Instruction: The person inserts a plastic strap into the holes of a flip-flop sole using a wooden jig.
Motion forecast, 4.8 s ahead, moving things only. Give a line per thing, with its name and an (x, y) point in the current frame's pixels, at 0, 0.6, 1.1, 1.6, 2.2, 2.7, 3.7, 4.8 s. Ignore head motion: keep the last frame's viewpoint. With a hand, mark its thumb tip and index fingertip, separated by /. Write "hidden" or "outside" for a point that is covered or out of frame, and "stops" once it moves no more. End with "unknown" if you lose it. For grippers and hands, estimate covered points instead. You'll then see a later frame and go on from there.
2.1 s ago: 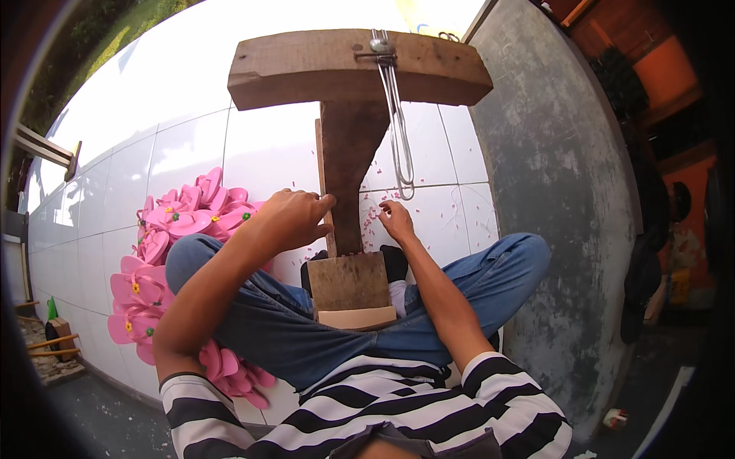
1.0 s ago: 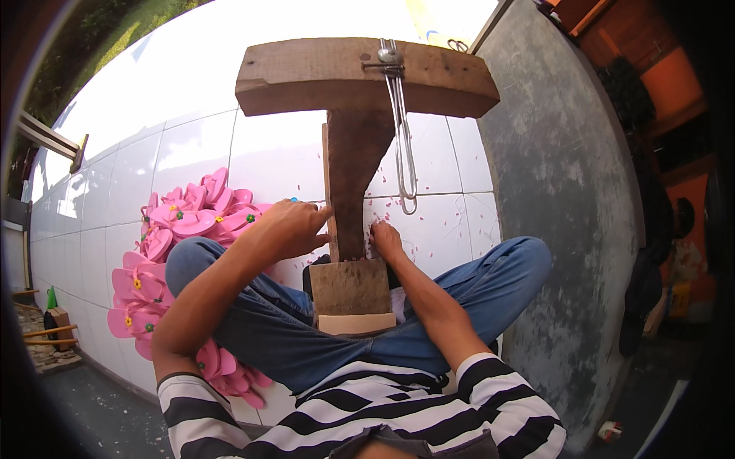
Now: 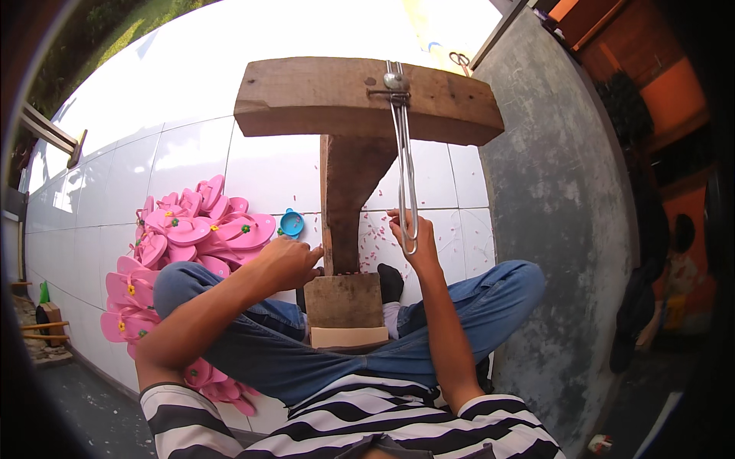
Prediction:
left hand: (315, 275)/(312, 256) (304, 268)/(304, 248) (307, 263)/(305, 245) (309, 259)/(307, 239) stops
right hand: (392, 222)/(391, 217) (375, 208)/(374, 210) (366, 211)/(366, 214) (369, 208)/(367, 206) (365, 206)/(364, 206) (367, 207)/(363, 207) (370, 201)/(367, 203) (369, 204)/(370, 203)

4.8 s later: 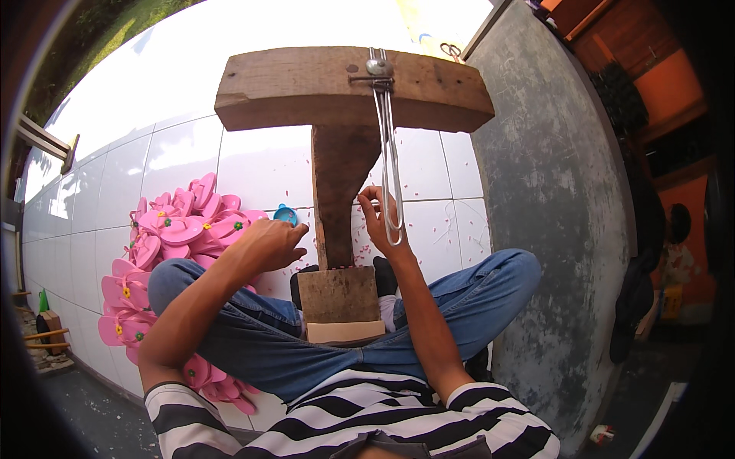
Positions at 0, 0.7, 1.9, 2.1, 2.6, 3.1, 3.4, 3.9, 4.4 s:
tiny pink rubber scrap: (358, 195) (359, 191) (360, 192) (361, 190) (363, 188) (368, 183) (367, 181) (369, 175) (360, 190)
right hand: (361, 197)/(362, 196) (361, 191)/(361, 190) (361, 193)/(361, 194) (362, 192)/(364, 191) (365, 192)/(366, 190) (370, 186)/(369, 184) (369, 184)/(369, 181) (373, 177)/(373, 177) (359, 194)/(362, 192)

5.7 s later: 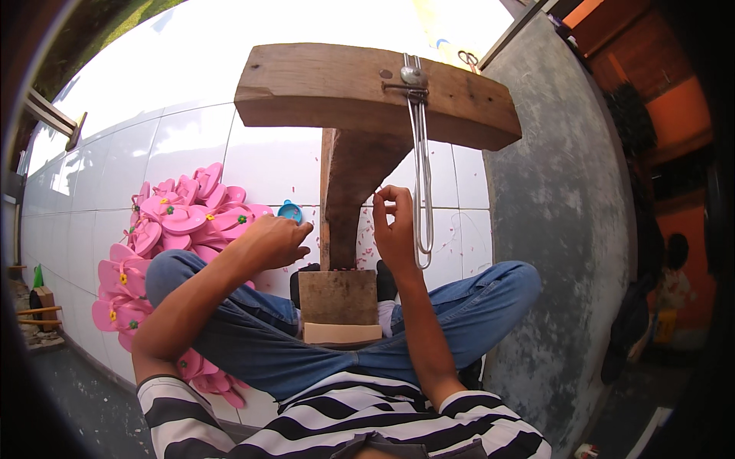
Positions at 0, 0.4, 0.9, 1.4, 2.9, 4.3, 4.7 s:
tiny pink rubber scrap: (376, 194) (373, 194) hidden hidden (366, 204) (358, 208) (355, 204)
left hand: (304, 252)/(302, 232) (314, 250)/(313, 233) (395, 212)/(392, 201) (397, 202)/(396, 190) (364, 211)/(359, 196) (353, 220)/(347, 203) (353, 220)/(353, 208)
right hand: (376, 197)/(379, 195) (375, 197)/(378, 193) (401, 194)/(407, 188) (406, 199)/(410, 197) (367, 211)/(377, 200) (359, 217)/(364, 207) (357, 209)/(352, 205)

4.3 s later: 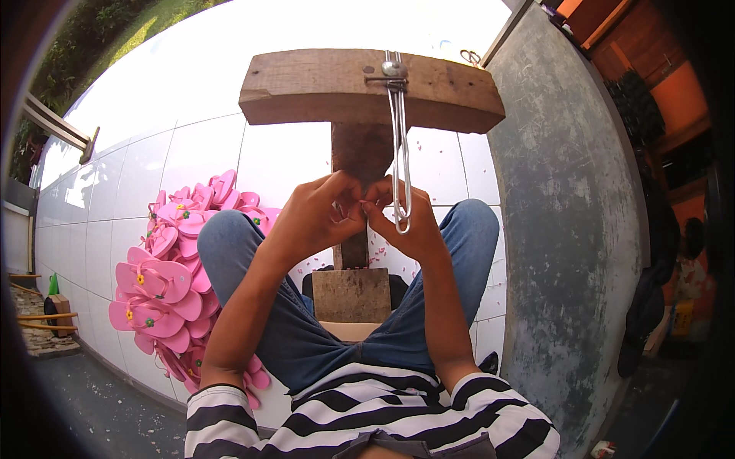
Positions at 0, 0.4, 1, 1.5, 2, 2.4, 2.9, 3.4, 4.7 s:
right hand: (365, 210)/(369, 200) (362, 203)/(358, 199) (361, 198)/(363, 182) (366, 204)/(368, 191) (368, 200)/(372, 192) (364, 201)/(366, 191) (365, 197)/(361, 198) (365, 191)/(353, 198) (360, 205)/(356, 201)

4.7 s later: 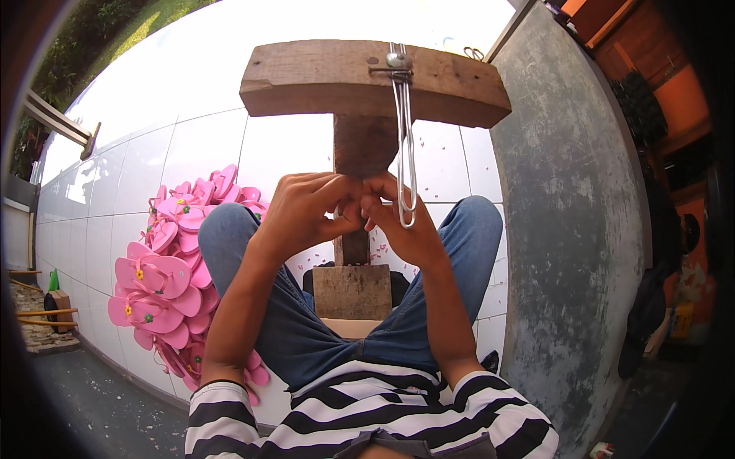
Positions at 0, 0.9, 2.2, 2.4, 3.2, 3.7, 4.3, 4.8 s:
tiny pink rubber scrap: hidden (365, 200) (355, 203) (356, 201) (358, 195) (337, 199) (331, 228) (323, 223)
left hand: (353, 217)/(351, 197) (361, 208)/(356, 197) (348, 214)/(346, 199) (353, 214)/(347, 196) (349, 206)/(346, 194) (337, 203)/(335, 203) (329, 238)/(326, 230) (308, 231)/(311, 230)
right hand: (361, 200)/(358, 197) (370, 192)/(364, 202) (359, 200)/(361, 197) (359, 193)/(356, 196) (362, 186)/(352, 194) (354, 197)/(354, 176) (341, 230)/(340, 218) (325, 229)/(328, 224)

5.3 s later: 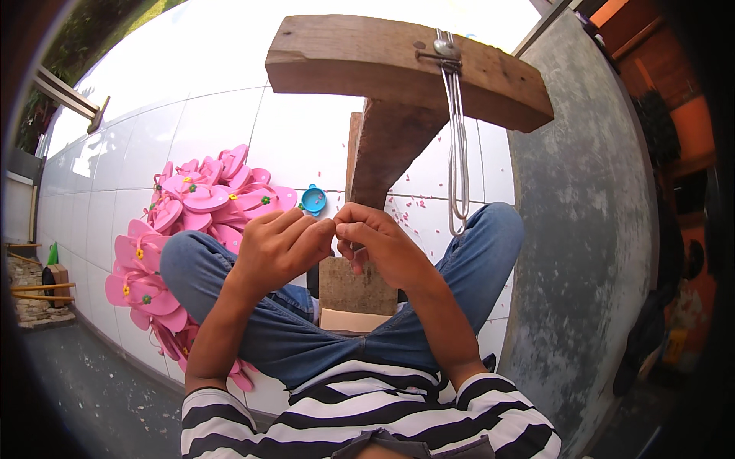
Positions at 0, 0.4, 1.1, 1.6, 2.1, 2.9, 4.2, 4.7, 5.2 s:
tiny pink rubber scrap: (335, 224) (356, 218) (360, 235) (369, 241) (369, 237) (365, 238) (367, 226) stops
left hand: (328, 236)/(327, 225) (346, 228)/(352, 228) (357, 239)/(356, 239) (354, 249)/(364, 245) (364, 242)/(362, 237) (362, 243)/(362, 238) (362, 232)/(363, 223) (361, 235)/(363, 226) (361, 231)/(357, 221)
right hand: (340, 225)/(334, 235) (363, 222)/(361, 219) (368, 246)/(368, 236) (371, 246)/(365, 253) (377, 228)/(376, 226) (371, 244)/(378, 234) (372, 235)/(375, 225) stops

